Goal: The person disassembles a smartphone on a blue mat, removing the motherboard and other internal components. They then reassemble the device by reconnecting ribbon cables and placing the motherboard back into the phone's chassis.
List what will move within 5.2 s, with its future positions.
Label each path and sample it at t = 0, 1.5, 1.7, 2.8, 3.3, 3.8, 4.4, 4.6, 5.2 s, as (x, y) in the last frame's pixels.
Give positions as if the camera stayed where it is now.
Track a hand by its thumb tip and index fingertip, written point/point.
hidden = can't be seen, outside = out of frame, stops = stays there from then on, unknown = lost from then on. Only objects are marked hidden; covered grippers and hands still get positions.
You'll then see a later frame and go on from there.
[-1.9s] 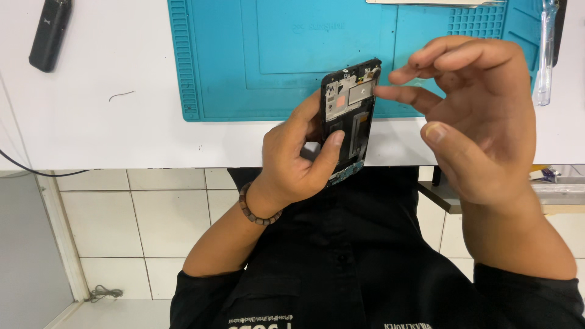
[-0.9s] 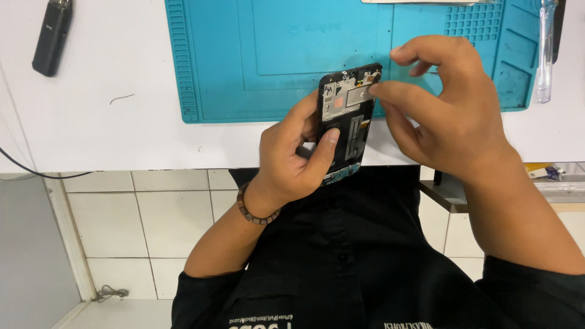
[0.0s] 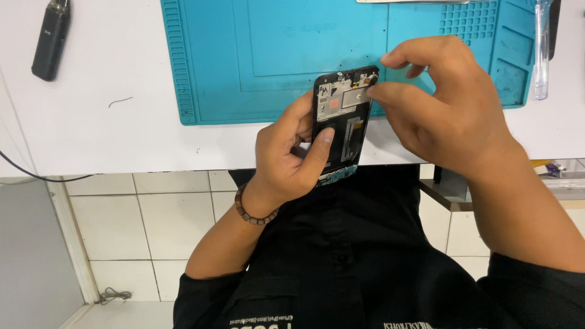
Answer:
black phone chassis: (343, 124) (340, 125) (340, 125) (364, 40) outside outside stops
left hand: (328, 130)/(322, 89) (323, 126)/(318, 84) (322, 126)/(317, 83) (341, 35)/outside outside outside outside outside outside
right hand: (387, 82)/(377, 89) (388, 94)/(374, 101) (384, 95)/(376, 103) unknown

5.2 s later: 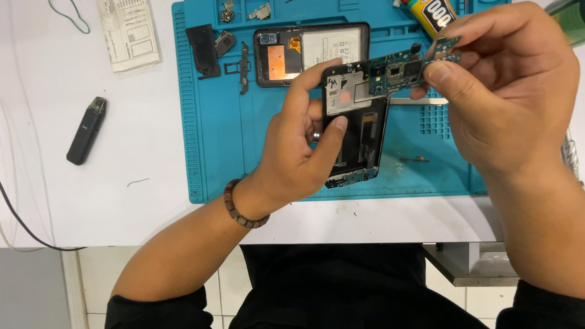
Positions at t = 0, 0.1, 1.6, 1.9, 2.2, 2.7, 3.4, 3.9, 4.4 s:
black phone chassis: (356, 123) (356, 124) (363, 123) (363, 124) (364, 125) (363, 128) (359, 186) (324, 132) (316, 90)
green phone motherboard: (409, 70) (408, 71) (367, 101) (369, 101) (369, 105) (369, 101) (395, 57) (414, 74) (406, 67)
left hand: (342, 121)/(335, 65) (343, 121)/(334, 65) (348, 134)/(341, 73) (348, 135)/(343, 77) (349, 138)/(342, 81) (349, 135)/(340, 74) (369, 175)/(395, 135) (328, 107)/(344, 75) (296, 76)/(293, 24)
right hand: (432, 64)/(459, 38) (430, 63)/(459, 41) (393, 94)/(409, 79) (388, 93)/(405, 81) (383, 92)/(406, 89) (399, 93)/(415, 84) (426, 43)/(441, 40) (444, 67)/(452, 62) (413, 170)/(435, 163)

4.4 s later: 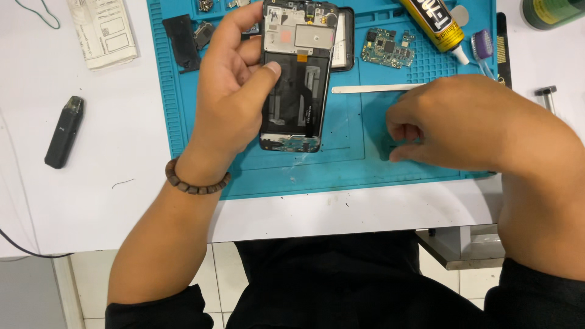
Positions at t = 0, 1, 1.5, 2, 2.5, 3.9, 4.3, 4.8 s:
black phone chassis: (297, 77) (301, 87) (314, 96) (330, 113) stops
green phone motherboard: (388, 48) (381, 47) (390, 33) (365, 65) (360, 74) (350, 84) (348, 84) (342, 83)
left hand: (275, 63)/(268, 7) (283, 73)/(282, 32) (301, 89)/(291, 40) (322, 106)/(315, 55) (323, 109)/(318, 58) (325, 109)/(324, 59) (324, 108)/(329, 60) (322, 105)/(325, 60)
right hand: (400, 156)/(422, 147) (397, 61)/(410, 18) (411, 41)/(428, 22) (393, 68)/(404, 32) (392, 66)/(397, 48) (381, 72)/(388, 58) (376, 71)/(386, 65) (366, 62)/(379, 64)

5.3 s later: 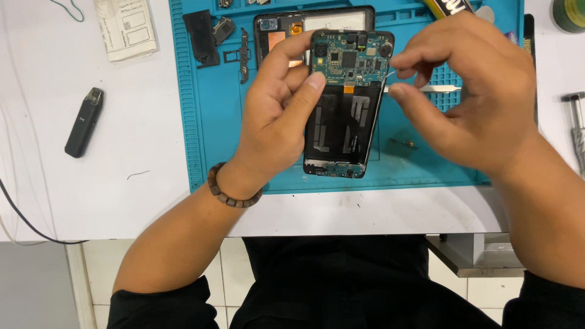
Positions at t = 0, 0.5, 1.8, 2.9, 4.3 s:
black phone chassis: (345, 103) (343, 104) (337, 109) (339, 116) (351, 117)
green phone motherboard: (348, 59) (346, 58) (343, 64) (345, 70) (359, 86)
metal tweezers: (426, 89) (426, 89) (455, 43) (462, 49) (383, 61)
left hand: (318, 79)/(316, 35) (314, 75)/(318, 24) (309, 75)/(316, 28) (318, 78)/(320, 30) (334, 97)/(337, 48)
right hand: (393, 75)/(400, 64) (400, 76)/(400, 72) (517, 12)/outside (508, 30)/(497, 15) (417, 63)/(407, 43)

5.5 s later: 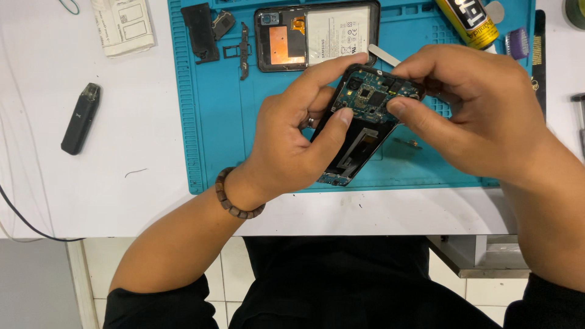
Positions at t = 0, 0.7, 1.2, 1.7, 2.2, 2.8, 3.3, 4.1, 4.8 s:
black phone chassis: (366, 123) (366, 121) (362, 131) (343, 124) (349, 128) (351, 128) (349, 126) (339, 130) (343, 133)
green phone motherboard: (377, 98) (380, 96) (369, 106) (343, 94) (351, 112) (356, 116) (352, 114) (342, 125) (346, 132)
left hand: (349, 110)/(360, 61) (370, 140)/(368, 61) (362, 124)/(356, 87) (343, 108)/(326, 77) (350, 125)/(329, 93) (352, 131)/(332, 96) (348, 129)/(329, 96) (355, 133)/(335, 104) (358, 139)/(339, 113)
right hand: (395, 101)/(392, 82) (400, 97)/(402, 82) (387, 108)/(382, 95) (399, 114)/(381, 80) (389, 113)/(385, 96) (391, 118)/(389, 98) (388, 113)/(386, 96) (381, 126)/(380, 105) (382, 127)/(382, 111)

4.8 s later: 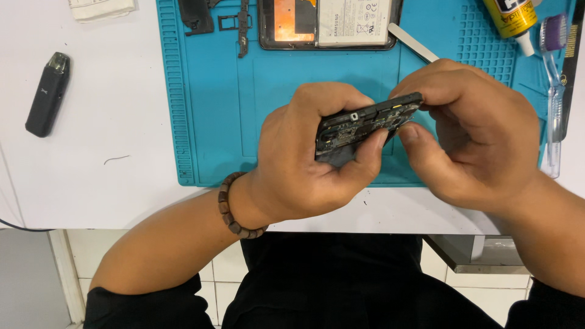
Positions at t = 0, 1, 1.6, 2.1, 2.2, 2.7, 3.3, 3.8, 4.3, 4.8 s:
black phone chassis: (361, 129) (364, 133) (355, 121) (353, 121) (353, 121) (347, 118) (344, 120) (350, 120) (355, 112) (357, 111)
green phone motherboard: (365, 128) (367, 133) (356, 116) (357, 122) (357, 121) (347, 113) (345, 121) (351, 123) (358, 111) (358, 108)
left hand: (381, 138)/(360, 107) (384, 140)/(365, 114) (376, 129)/(350, 91) (373, 131)/(348, 99) (373, 131)/(347, 97) (364, 124)/(332, 88) (362, 129)/(331, 94) (364, 132)/(335, 96) (370, 121)/(346, 85) (370, 121)/(349, 84)
right hand: (406, 124)/(406, 104) (401, 128)/(404, 111) (402, 119)/(428, 80) (407, 115)/(403, 121) (407, 114)/(403, 121) (405, 125)/(396, 120) (401, 141)/(396, 119) (403, 143)/(403, 124) (407, 109)/(399, 114) (403, 106)/(400, 113)

